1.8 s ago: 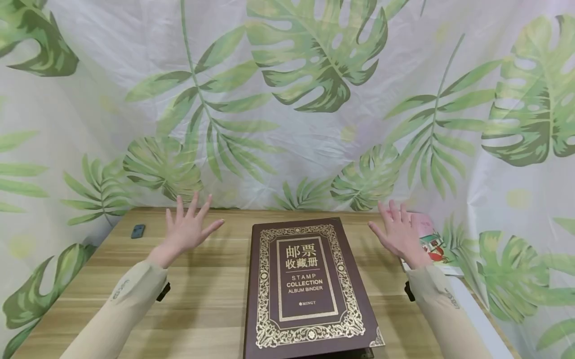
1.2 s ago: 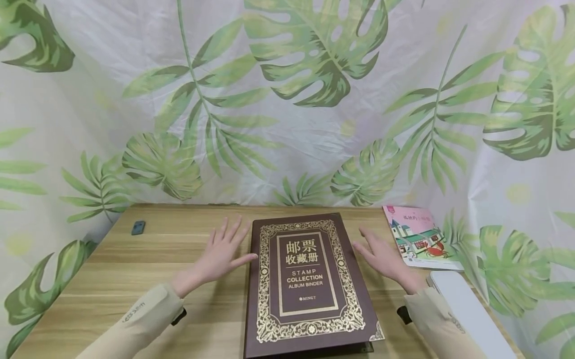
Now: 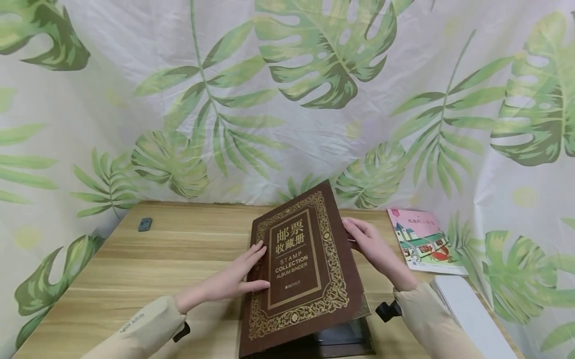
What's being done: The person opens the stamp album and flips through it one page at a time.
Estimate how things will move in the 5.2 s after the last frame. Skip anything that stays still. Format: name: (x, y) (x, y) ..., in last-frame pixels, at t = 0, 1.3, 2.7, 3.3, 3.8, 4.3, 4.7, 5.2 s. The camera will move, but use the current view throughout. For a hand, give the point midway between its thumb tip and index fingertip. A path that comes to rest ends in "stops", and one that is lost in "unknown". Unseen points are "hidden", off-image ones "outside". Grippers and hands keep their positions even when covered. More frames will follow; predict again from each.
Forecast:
brown stamp album binder: (299, 269) (252, 284) (248, 290) stops
left hand: (258, 261) (234, 187) (138, 248) (175, 271) (223, 285) (224, 288) (227, 293) (227, 293)
right hand: (325, 222) (279, 225) unknown

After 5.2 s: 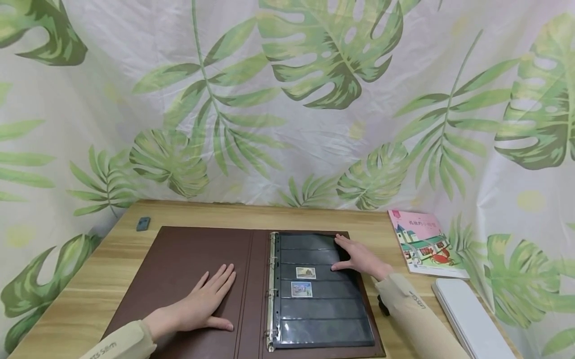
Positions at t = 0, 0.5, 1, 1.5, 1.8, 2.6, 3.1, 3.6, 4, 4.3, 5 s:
black album page with two colorful stamps: (320, 289) (320, 289) (320, 289) (320, 287) (320, 286) (320, 274) (317, 269) (303, 262) (295, 267) (283, 269) (231, 268)
right hand: (322, 251) (320, 251) (323, 250) (336, 244) (341, 262) (338, 233) (325, 215) (301, 206) (283, 204) (275, 206) (297, 229)

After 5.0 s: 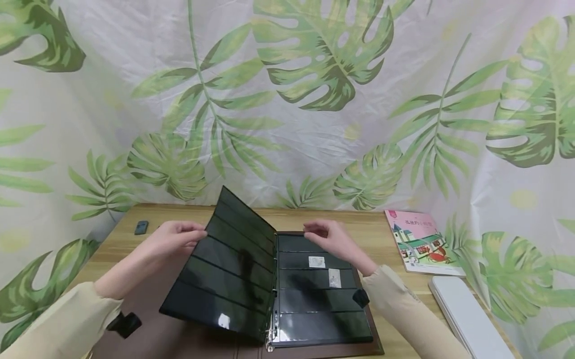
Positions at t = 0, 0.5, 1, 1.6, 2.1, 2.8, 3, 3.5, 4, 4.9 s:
black album page with two colorful stamps: (228, 268) (218, 277) (215, 286) (219, 290) (211, 290) stops
black album page with two pale stamps: (320, 287) (320, 287) (320, 287) (320, 287) (320, 287) (318, 289) (317, 287) (317, 288) (316, 288) (313, 274)
left hand: (198, 230) (174, 253) (170, 274) (172, 274) (193, 278) (194, 287) stops
right hand: (293, 230) (314, 242) (322, 247) (324, 247) (323, 247) (321, 249) (320, 249) (330, 242) (337, 263) (337, 241)

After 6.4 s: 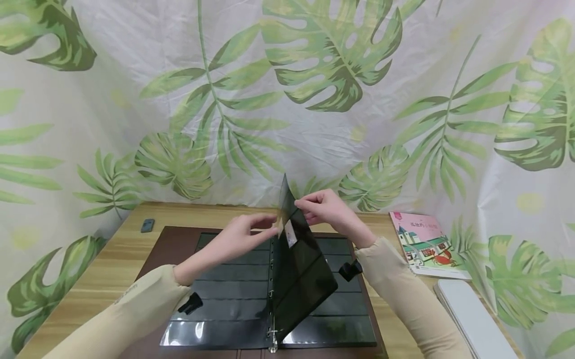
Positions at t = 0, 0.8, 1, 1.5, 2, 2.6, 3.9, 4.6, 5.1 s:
black album page with two pale stamps: (298, 264) (263, 263) (249, 264) (225, 273) (223, 282) (221, 291) stops
black album page with two white stamps: (341, 307) (341, 307) (341, 307) (341, 307) (341, 307) (341, 307) (324, 287) stops
left hand: (268, 224) (248, 216) (228, 221) (184, 247) (178, 268) (180, 279) unknown
right hand: (286, 207) (269, 214) (281, 222) (314, 241) (323, 249) (325, 252) (324, 252) (329, 244) (338, 246)

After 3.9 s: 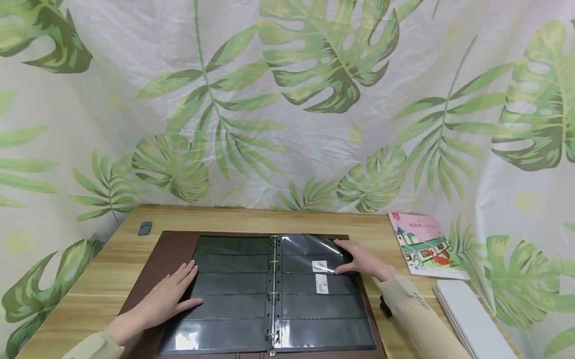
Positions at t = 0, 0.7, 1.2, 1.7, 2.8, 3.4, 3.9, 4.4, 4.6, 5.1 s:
black album page with two white stamps: (323, 292) (322, 290) (322, 292) (322, 289) (319, 272) (299, 269) (282, 273) (259, 267) (245, 271) (224, 279)
right hand: (323, 254) (328, 245) (337, 247) (345, 266) (326, 221) (287, 207) (259, 211) (252, 223) (266, 230) (306, 248)

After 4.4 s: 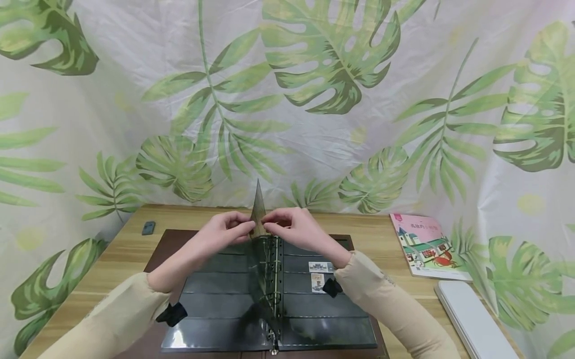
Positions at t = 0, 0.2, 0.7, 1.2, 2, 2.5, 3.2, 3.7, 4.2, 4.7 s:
black album page with two white stamps: (261, 265) (247, 270) (227, 278) (222, 288) (226, 292) stops
left hand: (245, 221) (229, 225) (189, 252) (177, 272) (177, 283) (192, 280) stops
right hand: (255, 223) (268, 229) (308, 248) (323, 253) unknown

